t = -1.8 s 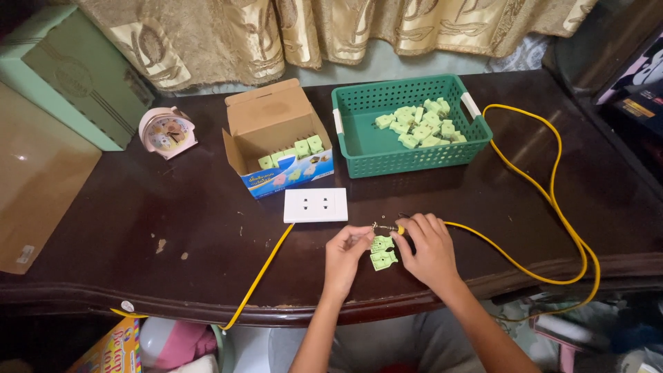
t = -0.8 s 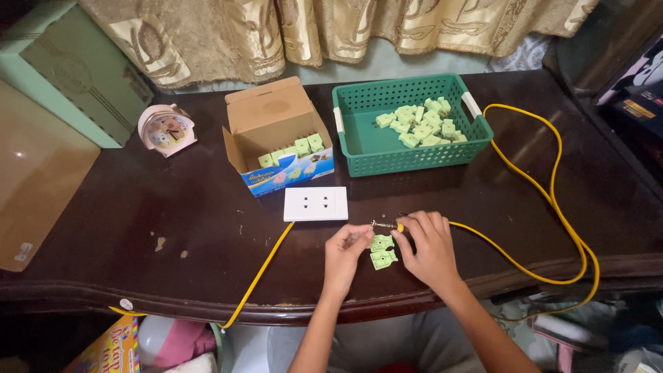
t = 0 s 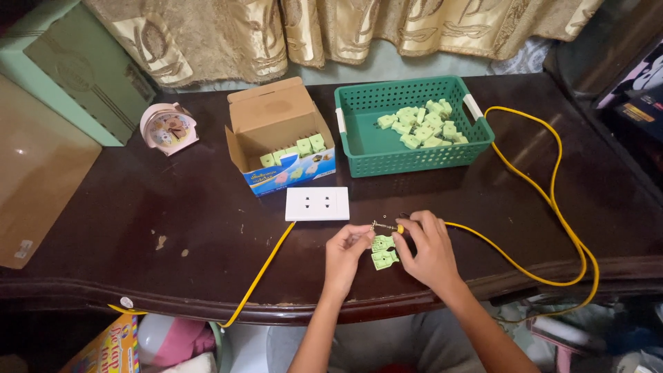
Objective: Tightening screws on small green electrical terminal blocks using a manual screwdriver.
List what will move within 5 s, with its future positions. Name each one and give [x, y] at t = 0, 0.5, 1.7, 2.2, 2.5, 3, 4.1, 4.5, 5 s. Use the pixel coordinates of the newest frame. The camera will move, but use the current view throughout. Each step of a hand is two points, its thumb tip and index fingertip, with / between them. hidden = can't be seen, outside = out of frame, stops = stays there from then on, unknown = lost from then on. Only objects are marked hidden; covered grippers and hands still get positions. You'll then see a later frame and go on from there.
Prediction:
red and yellow screwdriver: [400, 228] [400, 230] [400, 230] [401, 228] [400, 230] [410, 218] [451, 202] stops
yellow electrical cable: [552, 202] [552, 202] [552, 202] [552, 202] [552, 202] [552, 202] [552, 206] [540, 196] [539, 195]
left hand: [374, 235]/[372, 227] [373, 236]/[372, 227] [374, 236]/[373, 227] [373, 237]/[373, 227] [374, 237]/[372, 227] [368, 232]/[367, 223] [363, 237]/[359, 222] [363, 235]/[359, 219] [350, 236]/[347, 228]
right hand: [393, 234]/[400, 226] [394, 235]/[399, 227] [392, 237]/[401, 226] [395, 234]/[401, 225] [395, 234]/[399, 227] [401, 224]/[409, 214] [418, 222]/[416, 221] [400, 234]/[401, 231] [408, 232]/[408, 228]

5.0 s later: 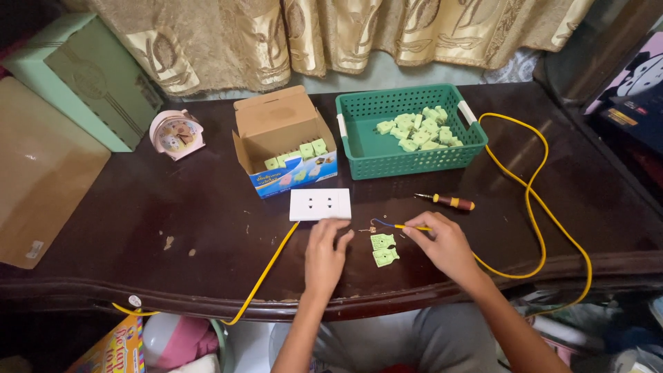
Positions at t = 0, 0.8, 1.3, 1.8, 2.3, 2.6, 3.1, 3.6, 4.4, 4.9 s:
small metal plug prong: [368, 230] [367, 236] [365, 238] [363, 240] [362, 246] [372, 243] [375, 244] [377, 245] hidden hidden
left hand: [352, 234]/[349, 225] [343, 232]/[339, 236] [339, 232]/[342, 234] [355, 239]/[355, 229] [354, 233]/[358, 225] [360, 237]/[366, 236] [363, 243]/[371, 245] [375, 250]/[373, 247] [387, 271]/[386, 253] [382, 253]/[383, 239]
right hand: [407, 230]/[407, 225] [405, 236]/[404, 231] [402, 238]/[401, 231] [400, 238]/[397, 234] [401, 242]/[397, 240] [408, 239]/[407, 237] [411, 241]/[411, 237] stops

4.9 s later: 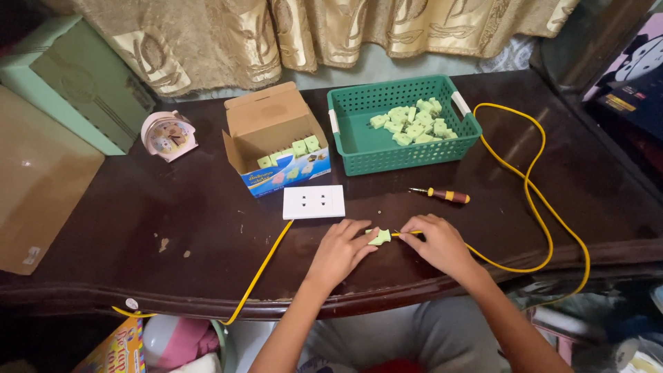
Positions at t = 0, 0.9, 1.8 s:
light green plug casing: [379, 237] [404, 215] [402, 212]
left hand: [376, 248]/[378, 234] [380, 227]/[374, 207] [397, 221]/[391, 223]
right hand: [403, 237]/[405, 236] [406, 222]/[409, 216] [404, 221]/[405, 217]

